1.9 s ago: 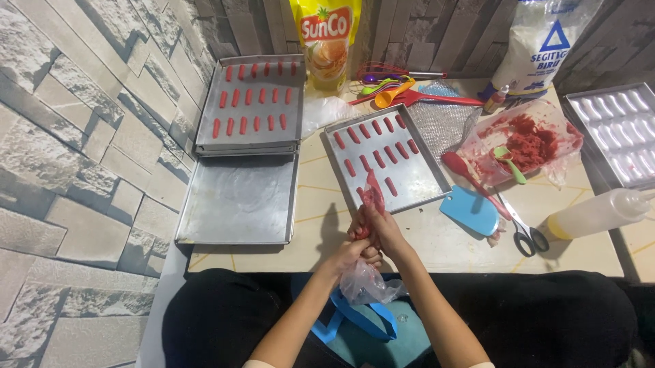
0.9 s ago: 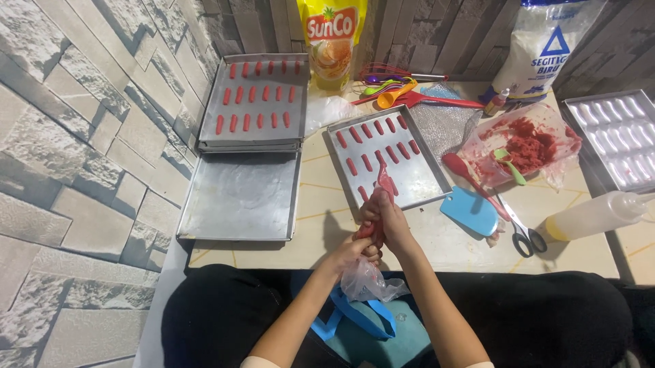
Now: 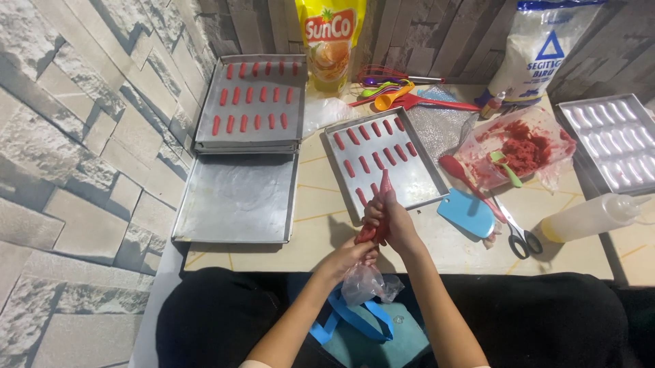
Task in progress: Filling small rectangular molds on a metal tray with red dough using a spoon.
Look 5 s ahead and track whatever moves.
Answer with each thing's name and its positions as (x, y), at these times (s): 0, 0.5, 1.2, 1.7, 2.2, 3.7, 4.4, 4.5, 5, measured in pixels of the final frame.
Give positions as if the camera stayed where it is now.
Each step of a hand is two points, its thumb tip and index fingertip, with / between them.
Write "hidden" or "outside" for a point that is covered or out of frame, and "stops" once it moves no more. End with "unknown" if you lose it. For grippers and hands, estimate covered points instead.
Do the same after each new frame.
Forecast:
clear piping bag of red dough: (374, 233) (413, 224) (465, 201) (468, 203) (466, 199) (474, 199) (477, 196) (478, 196) (486, 194)
left hand: (377, 243)/(374, 246) (375, 242)/(371, 227) (367, 241)/(364, 214) (345, 157)/(329, 148) (334, 158)/(332, 161) stops
right hand: (395, 185)/(379, 205) (416, 176)/(408, 190) (411, 178)/(425, 186) (418, 185)/(429, 188) (416, 178)/(426, 185) (417, 186)/(426, 189) (434, 191)/(436, 189) (433, 193)/(436, 191) (444, 183)/(441, 189)

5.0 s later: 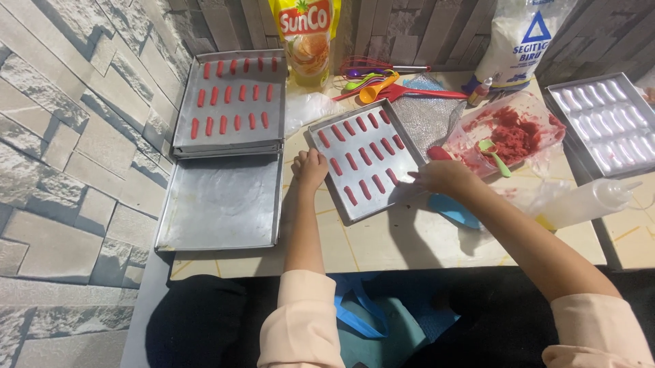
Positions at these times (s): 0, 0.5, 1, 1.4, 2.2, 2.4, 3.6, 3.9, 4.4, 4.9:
right hand: (430, 179)/(428, 185) (444, 178)/(429, 169) (423, 170)/(421, 171) (417, 170)/(422, 171) (437, 178)/(427, 176) (437, 180)/(423, 176) (450, 177)/(434, 182) (453, 185)/(432, 185) (425, 203)/(431, 190) (430, 175)/(434, 172)

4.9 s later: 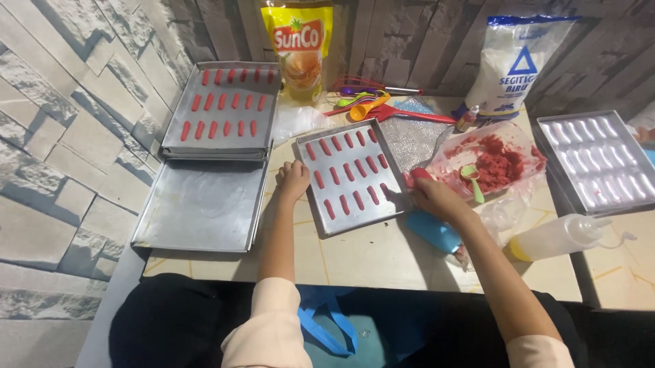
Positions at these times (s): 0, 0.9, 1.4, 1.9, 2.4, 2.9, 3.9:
left hand: (303, 168)/(303, 171) (301, 168)/(301, 173) (306, 172)/(302, 176) (308, 179)/(301, 180) stops

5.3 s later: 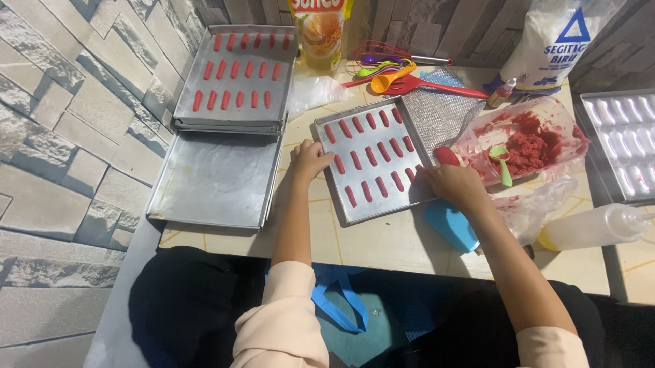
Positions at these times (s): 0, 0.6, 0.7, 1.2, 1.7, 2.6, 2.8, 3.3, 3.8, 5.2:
clear piping bag of red dough: (489, 200) (489, 201) (489, 201) (490, 203) (491, 203) (493, 204) (493, 204) (495, 207) (514, 206) (521, 180)
right hand: (446, 179)/(440, 179) (436, 182)/(438, 182) (438, 182)/(440, 183) (438, 185)/(444, 187) (431, 187)/(436, 186) (428, 185)/(436, 192) (430, 185)/(437, 193) (431, 193)/(439, 196) (438, 186)/(446, 187) (537, 137)/(521, 135)

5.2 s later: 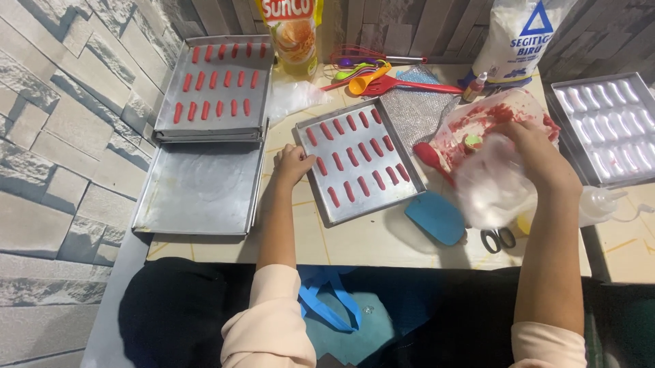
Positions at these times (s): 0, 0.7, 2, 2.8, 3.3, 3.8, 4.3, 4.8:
clear piping bag of red dough: (495, 172) (473, 165) stops
metal baking tray with red dough strips: (359, 160) (358, 162) (352, 178) (355, 195) stops
small red silicone spatula: (438, 167) (433, 164) (375, 158) (353, 170) (346, 165) (346, 170) (344, 175) (345, 166)
left hand: (313, 156)/(301, 164) (312, 160)/(303, 164) (306, 181)/(297, 159) (309, 194)/(305, 168) stops
right hand: (504, 130)/(491, 128) (436, 187)/(432, 186) (385, 171)/(383, 155) (362, 174)/(354, 169) (364, 176)/(350, 167) (369, 180)/(349, 172) (353, 178)/(346, 173) (356, 172)/(350, 166)

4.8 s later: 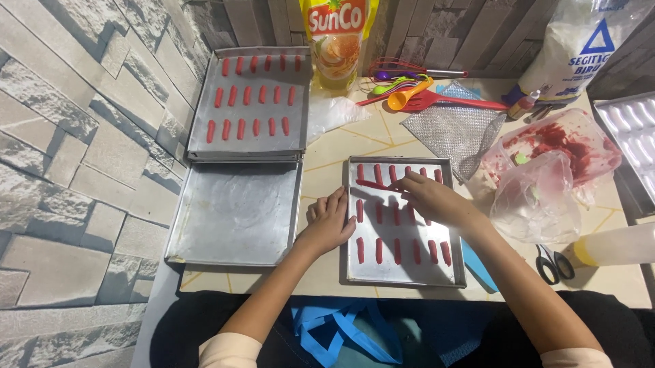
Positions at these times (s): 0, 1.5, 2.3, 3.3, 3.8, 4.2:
small red silicone spatula: (389, 188) (394, 175) (412, 191) stops
right hand: (405, 197)/(398, 190) (410, 190)/(401, 178) (440, 198)/(422, 189) (447, 197)/(440, 196) (446, 199)/(433, 195) (448, 195)/(428, 190)

